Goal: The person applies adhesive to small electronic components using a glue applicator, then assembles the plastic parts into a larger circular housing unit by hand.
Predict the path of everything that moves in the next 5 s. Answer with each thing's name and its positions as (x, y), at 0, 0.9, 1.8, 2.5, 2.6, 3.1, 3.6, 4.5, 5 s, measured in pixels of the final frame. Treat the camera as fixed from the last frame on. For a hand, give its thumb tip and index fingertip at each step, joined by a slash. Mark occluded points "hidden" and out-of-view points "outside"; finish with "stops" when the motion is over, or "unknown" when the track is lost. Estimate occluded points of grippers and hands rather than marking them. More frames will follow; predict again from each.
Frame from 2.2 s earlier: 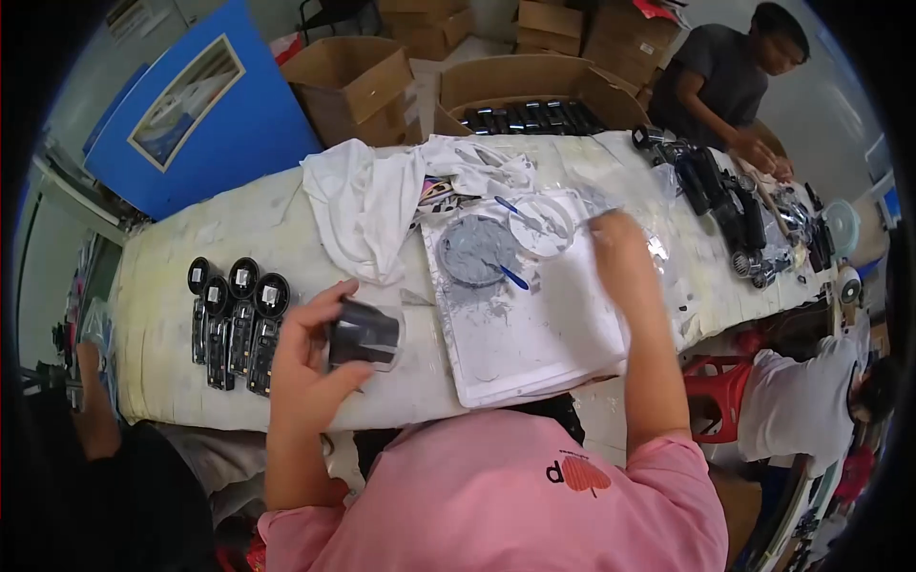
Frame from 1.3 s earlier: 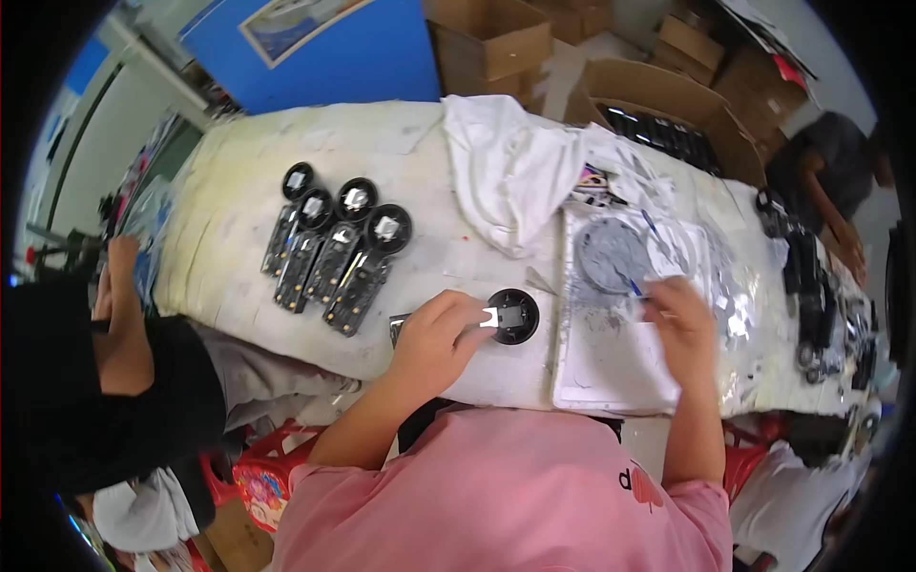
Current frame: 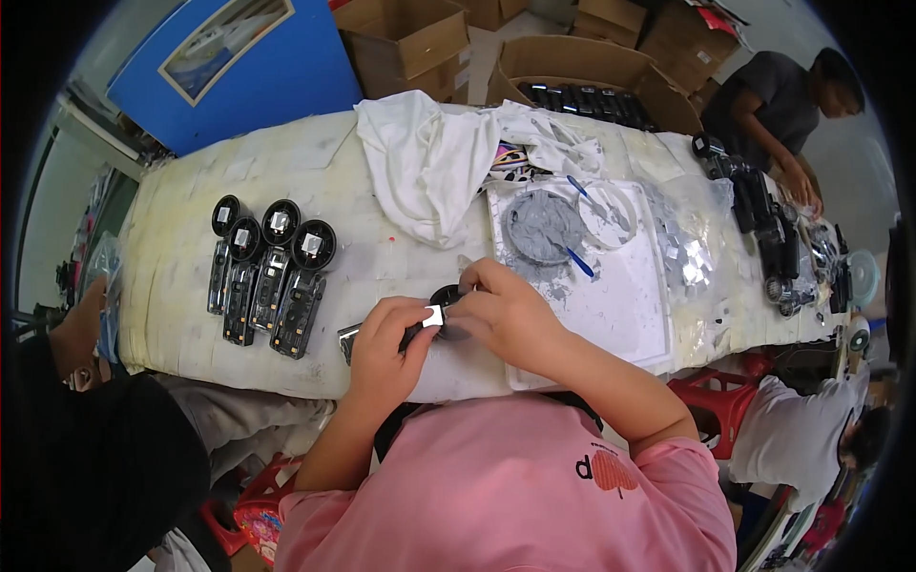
black handheld fan housing: (412, 325) (421, 319) (415, 323) (421, 320) (420, 320) (414, 325) (333, 285) (243, 271) (243, 271)
blue-handled glue spatula: (574, 259) (571, 257) (518, 305) (518, 312) (501, 315) (529, 300) (595, 248) (584, 264) (584, 264)
left hand: (432, 331)/(427, 312) (429, 330)/(428, 311) (440, 323)/(424, 311) (456, 325)/(454, 312) (454, 333)/(449, 317) (430, 348)/(412, 303) (349, 306)/(269, 273) (300, 289)/(257, 277) (349, 310)/(310, 304)
right hand: (459, 323)/(461, 312) (581, 270)/(579, 264) (539, 321)/(535, 311) (536, 328)/(532, 314) (526, 339)/(520, 321) (556, 324)/(550, 308) (594, 268)/(595, 253) (726, 196)/(728, 179) unknown

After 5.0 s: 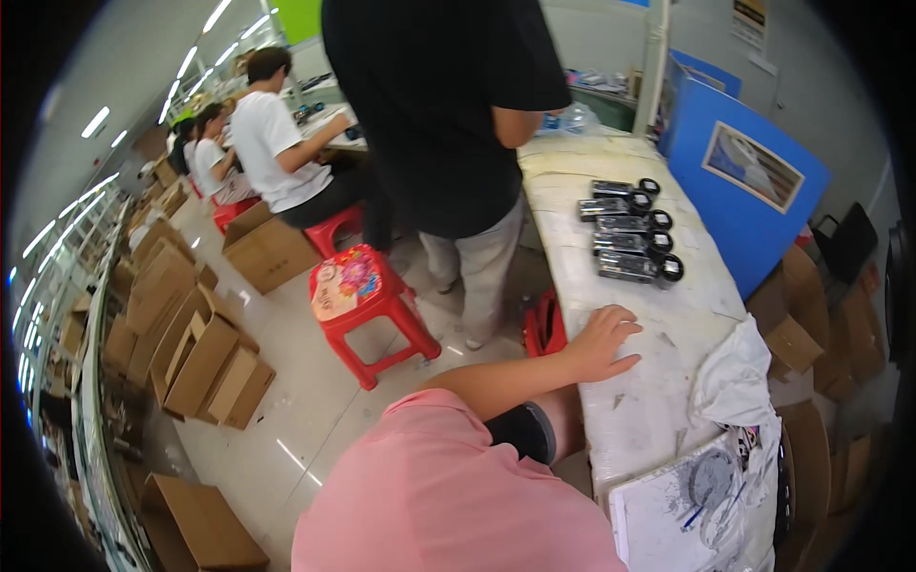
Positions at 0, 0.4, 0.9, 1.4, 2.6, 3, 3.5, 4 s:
black handheld fan housing: hidden hidden (700, 506) (685, 542) (672, 431) (642, 423) (650, 411) (657, 414)
left hand: (633, 360)/(639, 329) (647, 362)/(650, 333) (712, 462)/(731, 443) (723, 519)/(737, 491) (650, 455)/(672, 423) (633, 451)/(660, 440) (634, 436)/(660, 417) (647, 427)/(664, 422)

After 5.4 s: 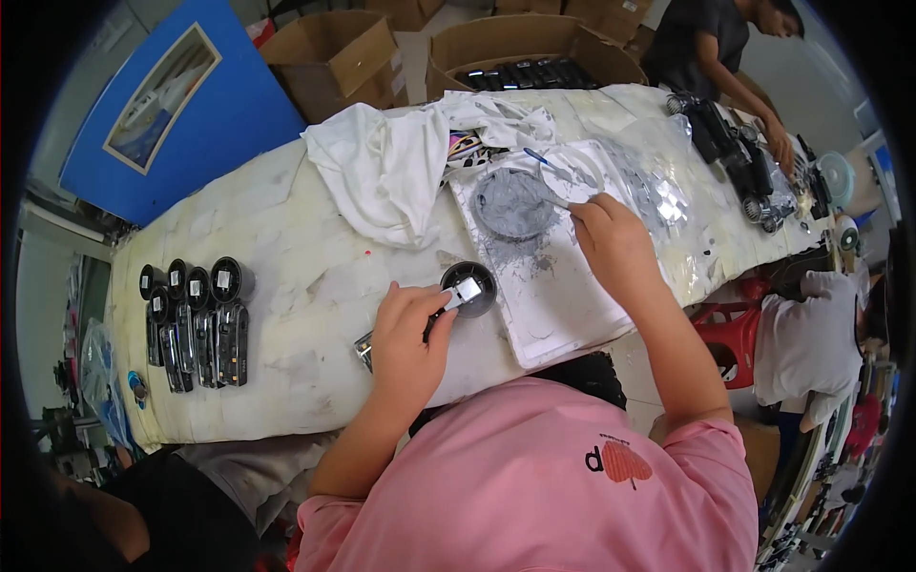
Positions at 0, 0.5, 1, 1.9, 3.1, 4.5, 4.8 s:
black handheld fan housing: (432, 313) (436, 311) (433, 320) (428, 320) (323, 306) (295, 307) (295, 307)
black handheld fan housing: hidden hidden hidden hidden hidden (499, 269) (420, 291)
blue-handled glue spatula: (564, 204) (553, 224) (502, 314) (542, 226) (554, 222) stops
left hand: (447, 315)/(444, 300) (449, 316)/(444, 296) (450, 322)/(430, 306) (470, 326)/(470, 300) (339, 317)/(311, 283) (431, 262)/(414, 215) (432, 322)/(412, 278)
right hand: (579, 231)/(574, 217) (574, 226)/(567, 222) (518, 326)/(510, 306) (560, 238)/(551, 225) (598, 195)/(597, 170) (580, 251)/(560, 251) (636, 193)/(633, 186)

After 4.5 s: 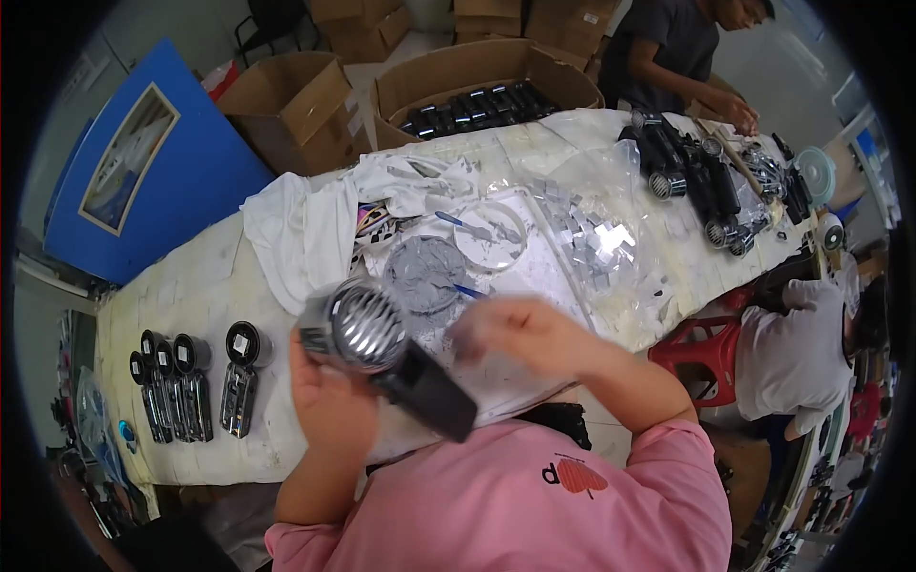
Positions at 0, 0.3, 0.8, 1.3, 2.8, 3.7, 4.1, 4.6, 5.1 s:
black handheld fan housing: (389, 357) (334, 370) (350, 385) stops
blue-handled glue spatula: (462, 289) (462, 289) (462, 289) (462, 289) (455, 293) (397, 392) (442, 351) (438, 354) (404, 383)
left hand: (317, 363)/(313, 309) (350, 396)/(323, 361) (366, 401)/(357, 371) (362, 399)/(351, 370) (362, 406)/(363, 396) (368, 400)/(336, 385) (376, 383)/(367, 368) (380, 391)/(380, 370) (372, 406)/(348, 384)
right hand: (478, 329)/(464, 325) (575, 234)/(573, 226) (584, 244)/(583, 235) (524, 275)/(525, 259) (476, 312)/(470, 302) (436, 406)/(418, 395) (469, 362)/(459, 350) (465, 366)/(452, 353) (443, 396)/(422, 387)

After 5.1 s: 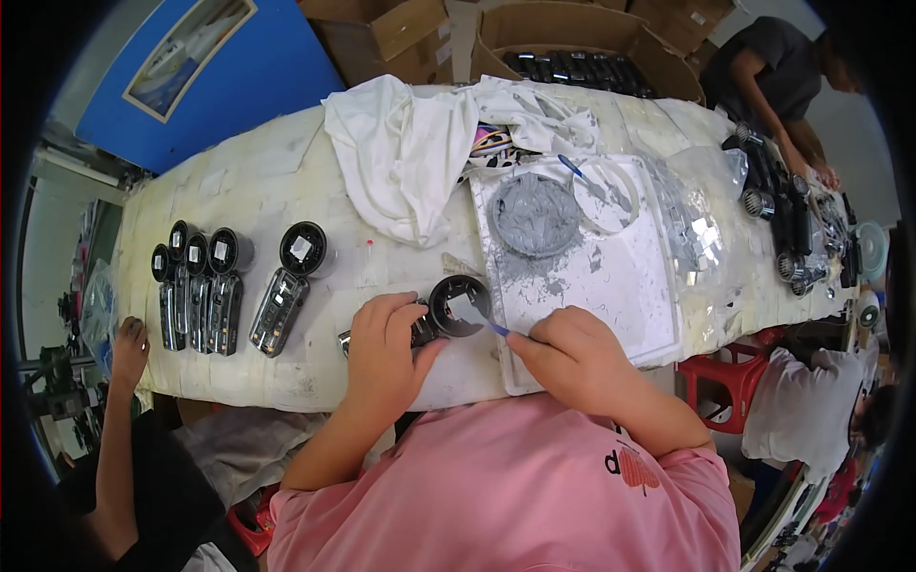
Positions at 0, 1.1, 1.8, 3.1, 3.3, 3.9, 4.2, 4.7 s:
black handheld fan housing: (422, 320) (304, 289) (307, 297) stops
black handheld fan housing: (750, 180) (754, 184) (568, 381) (411, 332) (406, 337) (418, 328) (430, 327) (441, 319)
blue-handled glue spatula: (495, 327) (565, 243) (565, 243) (565, 243) (565, 243) (565, 243) (565, 243) (563, 236)
left hand: (438, 344)/(422, 315) (318, 302)/(266, 289) (505, 391)/(519, 302) (442, 339)/(430, 307) (440, 335)/(427, 312) (425, 323)/(418, 297) (426, 325)/(423, 299) (436, 310)/(444, 292)
right hand: (529, 350)/(516, 336) (743, 203)/(759, 197) (629, 300)/(619, 263) (468, 304)/(463, 293) (461, 309)/(453, 299) (461, 320)/(457, 306) (530, 298)/(543, 274) (579, 265)/(575, 254)

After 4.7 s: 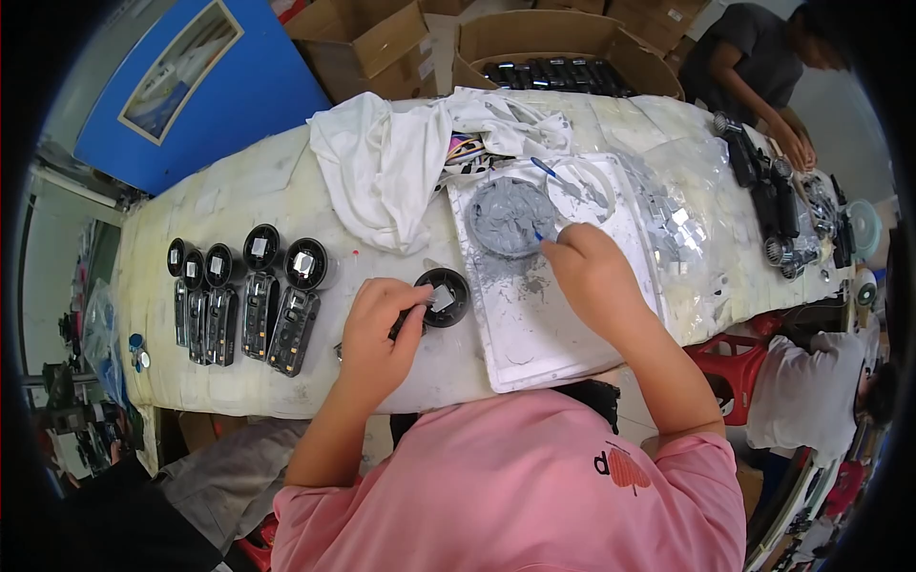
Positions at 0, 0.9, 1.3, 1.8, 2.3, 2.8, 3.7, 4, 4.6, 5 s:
black handheld fan housing: (409, 315) (408, 320) (411, 320) (410, 316) (409, 318) (410, 319) (327, 308) (329, 303) (334, 305) (335, 311)
black handheld fan housing: hidden hidden hidden hidden hidden hidden (781, 202) (769, 215) (742, 219) (640, 273)
blue-handled glue spatula: (540, 236) (462, 328) (541, 289) (537, 236) (582, 256) (473, 310) (534, 254) stops
left hand: (419, 314)/(425, 297) (416, 333)/(388, 315) (440, 317)/(435, 295) (443, 326)/(448, 300) (433, 345)/(419, 293) (433, 338)/(413, 288) (331, 314)/(293, 287) (330, 308)/(294, 280) (332, 313)/(302, 286) (407, 355)/(409, 323)
right hand: (557, 263)/(552, 252) (492, 345)/(480, 332) (548, 302)/(547, 288) (555, 258)/(550, 245) (596, 261)/(594, 255) (510, 331)/(496, 314) (744, 206)/(748, 196) (757, 234)/(772, 223) (740, 248)/(742, 241) (662, 288)/(676, 294)

